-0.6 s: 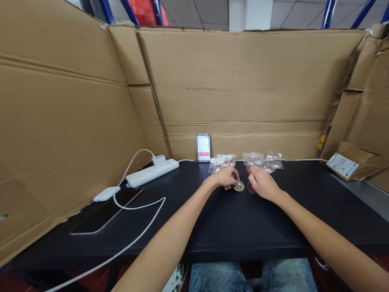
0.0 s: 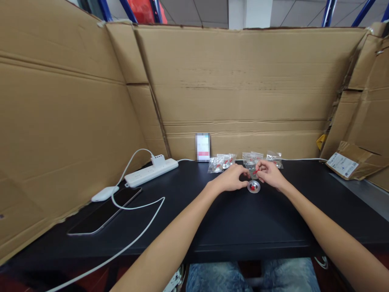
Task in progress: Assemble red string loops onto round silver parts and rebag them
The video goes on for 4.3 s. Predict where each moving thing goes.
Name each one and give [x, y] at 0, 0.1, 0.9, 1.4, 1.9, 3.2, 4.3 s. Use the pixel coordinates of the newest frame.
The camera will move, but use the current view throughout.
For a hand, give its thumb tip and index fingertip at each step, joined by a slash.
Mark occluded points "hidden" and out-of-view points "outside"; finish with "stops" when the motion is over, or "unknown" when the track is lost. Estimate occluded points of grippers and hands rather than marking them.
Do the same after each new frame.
round silver disc: hidden hidden hidden hidden hidden [236, 187] [237, 179]
red string loop: [255, 173] [253, 174] [247, 180] [247, 183] [255, 176] hidden [244, 178]
left hand: [249, 183]/[251, 179] [252, 184]/[253, 179] [246, 181]/[250, 181] [247, 190]/[248, 186] [250, 187]/[249, 181] [234, 187]/[233, 184] [238, 179]/[237, 179]
right hand: [257, 174]/[257, 171] [257, 175]/[256, 172] [248, 184]/[247, 185] [249, 184]/[250, 185] [254, 176]/[259, 181] [249, 193]/[246, 192] [243, 177]/[244, 176]

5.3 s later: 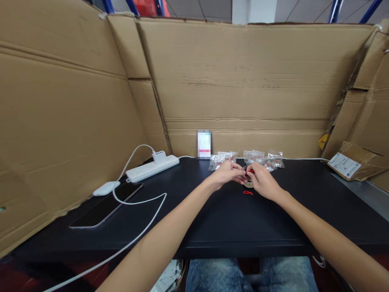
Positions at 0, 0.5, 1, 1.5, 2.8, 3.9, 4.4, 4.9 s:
round silver disc: [244, 173] [246, 173] [245, 173] [244, 171] [231, 179] hidden [232, 183] [232, 183]
round silver disc: [249, 183] [249, 183] [249, 183] [249, 183] [249, 183] [248, 181] [244, 168] [247, 170]
red string loop: [248, 193] [248, 193] [248, 193] [248, 193] [245, 193] [250, 172] stops
left hand: [249, 173]/[248, 176] [247, 175]/[248, 177] [248, 174]/[246, 172] [247, 173]/[245, 174] [232, 178]/[233, 177] [248, 181]/[247, 179] [245, 169]/[245, 171] [249, 169]/[249, 172]
right hand: [250, 172]/[248, 175] [250, 174]/[247, 177] [249, 173]/[245, 175] [243, 177]/[244, 168] [246, 189]/[246, 190] [251, 173]/[251, 174] [250, 171]/[246, 172] [252, 170]/[249, 173]

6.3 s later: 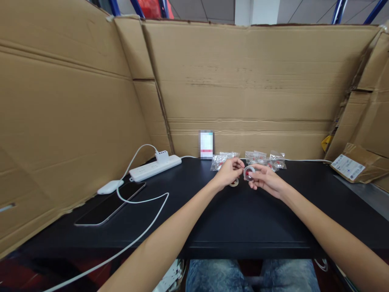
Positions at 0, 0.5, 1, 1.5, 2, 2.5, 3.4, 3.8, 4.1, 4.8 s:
round silver disc: [234, 182] [233, 181] [241, 176] [245, 169] [246, 166] [249, 165] [249, 169] [245, 172] [241, 181] [240, 179]
round silver disc: [249, 173] [251, 170] [245, 174] [247, 168] [249, 166] [250, 165] [250, 169] [246, 172] [242, 181] [242, 179]
red string loop: [250, 174] [251, 171] [243, 177] [247, 172] [252, 167] [251, 168] [250, 171] [247, 173] [245, 182] [245, 183]
left hand: [244, 170]/[244, 167] [233, 182]/[232, 179] [246, 173]/[244, 174] [244, 166]/[247, 166] [246, 162]/[247, 161] [248, 166]/[250, 160] [247, 171]/[246, 162] [244, 173]/[246, 164] [242, 177]/[248, 171] [243, 177]/[249, 172]
right hand: [250, 174]/[247, 171] [251, 169]/[252, 169] [250, 169]/[246, 166] [249, 173]/[246, 165] [249, 171]/[247, 163] [250, 168]/[251, 169] [250, 169]/[252, 174] [250, 172]/[249, 171] [246, 181]/[239, 176] [245, 183]/[243, 182]

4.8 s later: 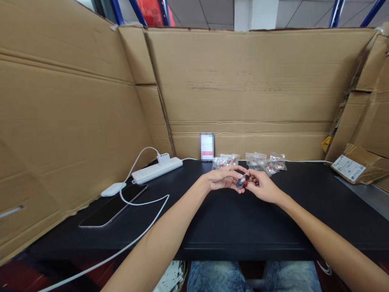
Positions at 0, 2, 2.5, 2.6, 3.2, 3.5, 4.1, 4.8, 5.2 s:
round silver disc: [241, 181] [268, 159] [258, 165] [259, 163] [255, 165] [254, 166] [251, 167] [248, 172] [248, 168]
round silver disc: [243, 181] [269, 159] [259, 165] [261, 163] [256, 165] [255, 166] [253, 167] [250, 172] [249, 168]
red string loop: [246, 184] [270, 161] [258, 168] [261, 166] [258, 169] [257, 168] [257, 170] hidden hidden
small clear zip bag: hidden [262, 170] [245, 173] [244, 172] [241, 170] [243, 166] [246, 167] [248, 172] [249, 168]
left hand: [243, 178]/[249, 173] [257, 166]/[256, 168] [248, 165]/[249, 166] [248, 165]/[248, 166] [246, 163]/[247, 162] [246, 160]/[250, 155] [253, 169]/[257, 162] [259, 179]/[262, 171] [256, 172]/[257, 166]
right hand: [246, 185]/[244, 184] [268, 161]/[270, 166] [261, 169]/[262, 170] [263, 168]/[264, 169] [261, 170]/[262, 171] [259, 169]/[260, 171] [253, 171]/[258, 175] [254, 180]/[255, 180] [256, 170]/[254, 176]

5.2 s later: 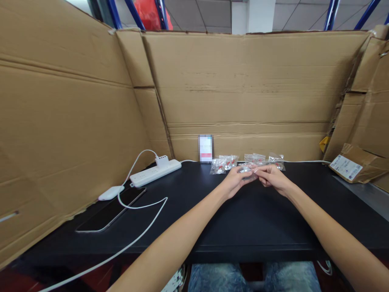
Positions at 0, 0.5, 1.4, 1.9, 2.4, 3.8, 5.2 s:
round silver disc: [247, 169] [246, 171] [252, 180] [252, 181] [252, 177] [252, 183] [251, 186]
round silver disc: [248, 169] [248, 171] [253, 180] [253, 181] [253, 177] [253, 183] [253, 186]
red string loop: hidden [251, 170] [255, 180] [255, 181] [256, 177] [256, 184] [256, 187]
small clear zip bag: [247, 169] [246, 169] [254, 176] [253, 178] [253, 174] [253, 181] [253, 183]
left hand: [255, 173]/[256, 167] [250, 165]/[251, 161] [259, 177]/[256, 177] [254, 167]/[255, 170] [249, 164]/[248, 164] [254, 173]/[252, 177] [249, 177]/[248, 177]
right hand: [255, 170]/[253, 177] [253, 169]/[256, 170] [255, 166]/[258, 169] [257, 164]/[257, 163] [261, 165]/[259, 164] [253, 172]/[253, 175] [256, 177]/[256, 178]

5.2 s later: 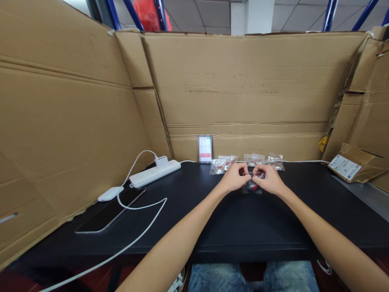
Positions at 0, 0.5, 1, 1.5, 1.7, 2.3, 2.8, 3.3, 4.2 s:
round silver disc: [250, 186] [250, 184] [250, 184] [253, 183] [252, 184] [222, 159] [218, 164] hidden hidden
round silver disc: [252, 186] [251, 184] [251, 184] [254, 183] [253, 184] [224, 159] [219, 164] hidden hidden
red string loop: [255, 187] [255, 185] [253, 185] [257, 184] [256, 184] [227, 159] [220, 164] hidden hidden
small clear zip bag: [252, 183] [251, 183] [251, 183] [254, 182] [253, 181] [222, 158] [218, 163] stops
left hand: [248, 177]/[247, 177] [245, 176]/[243, 177] [243, 175]/[241, 176] [240, 172]/[239, 172] [251, 186]/[252, 179] [228, 159]/[223, 158] [218, 162]/[214, 164] [227, 166]/[222, 161] [237, 174]/[235, 170]
right hand: [255, 177]/[255, 178] [258, 177]/[258, 178] [260, 176]/[261, 177] [264, 174]/[264, 175] [263, 174]/[262, 175] [259, 166]/[260, 168] [257, 168]/[259, 171] [257, 171]/[259, 174] [265, 176]/[264, 169]

